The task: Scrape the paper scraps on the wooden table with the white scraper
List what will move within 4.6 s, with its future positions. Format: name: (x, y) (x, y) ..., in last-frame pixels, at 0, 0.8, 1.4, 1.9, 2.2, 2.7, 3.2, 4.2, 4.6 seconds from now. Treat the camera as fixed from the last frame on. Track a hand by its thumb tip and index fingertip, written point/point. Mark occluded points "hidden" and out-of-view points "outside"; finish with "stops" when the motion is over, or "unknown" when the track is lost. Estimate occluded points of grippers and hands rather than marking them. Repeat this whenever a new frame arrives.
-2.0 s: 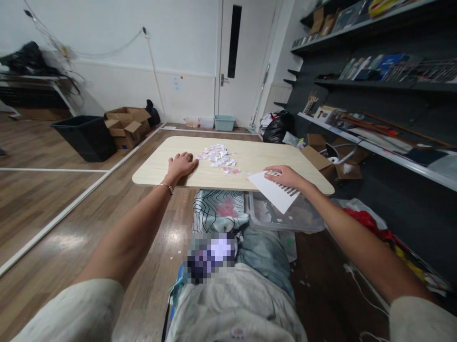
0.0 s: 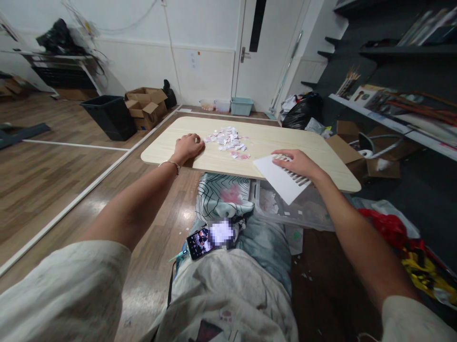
white slotted scraper: (283, 178) (288, 164) (287, 164) (305, 179) (294, 188) (276, 197) (273, 192) (276, 188) (275, 192)
left hand: (202, 142)/(200, 143) (186, 150)/(188, 145) stops
right hand: (271, 160)/(269, 155) (277, 153)/(271, 146) (280, 152)/(274, 147) (295, 164)/(290, 163) (287, 173)/(283, 171) (275, 178)/(270, 175) (277, 176)/(274, 174) (283, 174)/(279, 170) (278, 176)/(273, 173)

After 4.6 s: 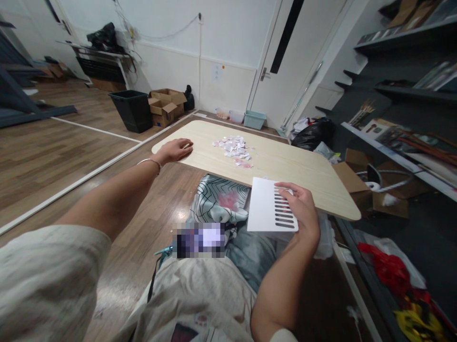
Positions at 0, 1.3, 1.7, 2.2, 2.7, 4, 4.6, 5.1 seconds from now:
white slotted scraper: (271, 205) (277, 203) (291, 190) (301, 184) (305, 186) (315, 187) (315, 192) (319, 197)
right hand: (277, 190)/(273, 186) (292, 195)/(287, 188) (303, 188)/(308, 180) (320, 185)/(313, 185) (310, 192)/(312, 185) (317, 195)/(320, 188) (319, 200)/(321, 192) (323, 204)/(324, 195)

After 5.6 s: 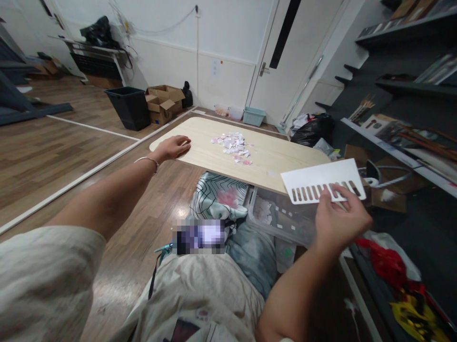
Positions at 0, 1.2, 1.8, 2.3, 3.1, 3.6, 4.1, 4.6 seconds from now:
white slotted scraper: (322, 181) (317, 191) (317, 190) (307, 182) (294, 179) (292, 180) (285, 184) (305, 183)
right hand: (320, 190)/(324, 184) (320, 199)/(322, 191) (319, 200)/(320, 191) (303, 186)/(312, 182) (296, 186)/(303, 180) (295, 187)/(302, 180) (289, 190)/(294, 181) (307, 190)/(315, 183)

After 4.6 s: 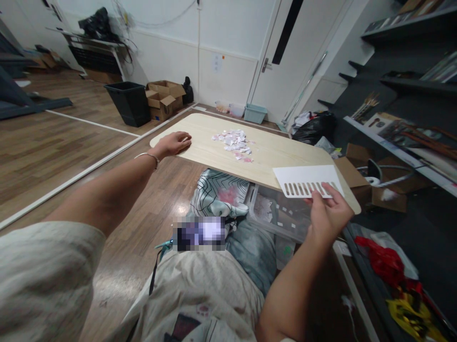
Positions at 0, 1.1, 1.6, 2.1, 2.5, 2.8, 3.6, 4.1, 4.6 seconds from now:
white slotted scraper: (308, 181) (280, 176) (284, 179) (282, 181) (283, 185) (284, 186) (296, 183) (300, 178) (287, 170)
right hand: (310, 189)/(318, 182) (282, 183)/(285, 178) (285, 186)/(288, 182) (291, 184)/(293, 179) (296, 186)/(311, 175) (297, 187)/(308, 178) (311, 188)/(318, 190) (307, 164)/(306, 157) (292, 160)/(290, 156)

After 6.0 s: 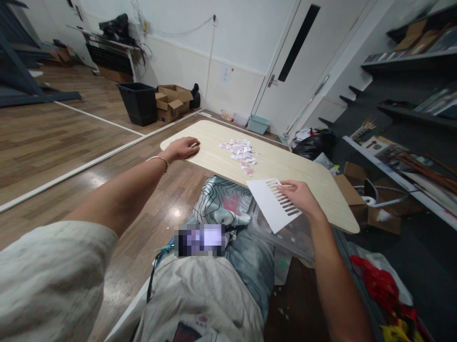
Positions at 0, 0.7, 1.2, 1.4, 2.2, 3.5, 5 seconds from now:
white slotted scraper: (275, 202) (281, 194) (303, 205) (297, 205) (281, 197) (273, 188) (291, 172)
right hand: (273, 188)/(275, 185) (281, 180)/(284, 179) (300, 187)/(302, 185) (295, 188)/(299, 186) (280, 182)/(286, 181) (270, 173)/(274, 171) (299, 169)/(299, 169)

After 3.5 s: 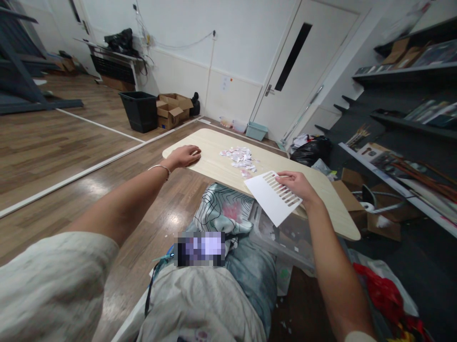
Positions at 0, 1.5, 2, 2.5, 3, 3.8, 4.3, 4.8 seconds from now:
white slotted scraper: (273, 196) (289, 179) (298, 171) (291, 181) (287, 177) (279, 171) (303, 202) (297, 199)
right hand: (269, 180)/(273, 178) (297, 176)/(298, 176) (303, 170)/(312, 176) (297, 175)/(306, 181) unknown

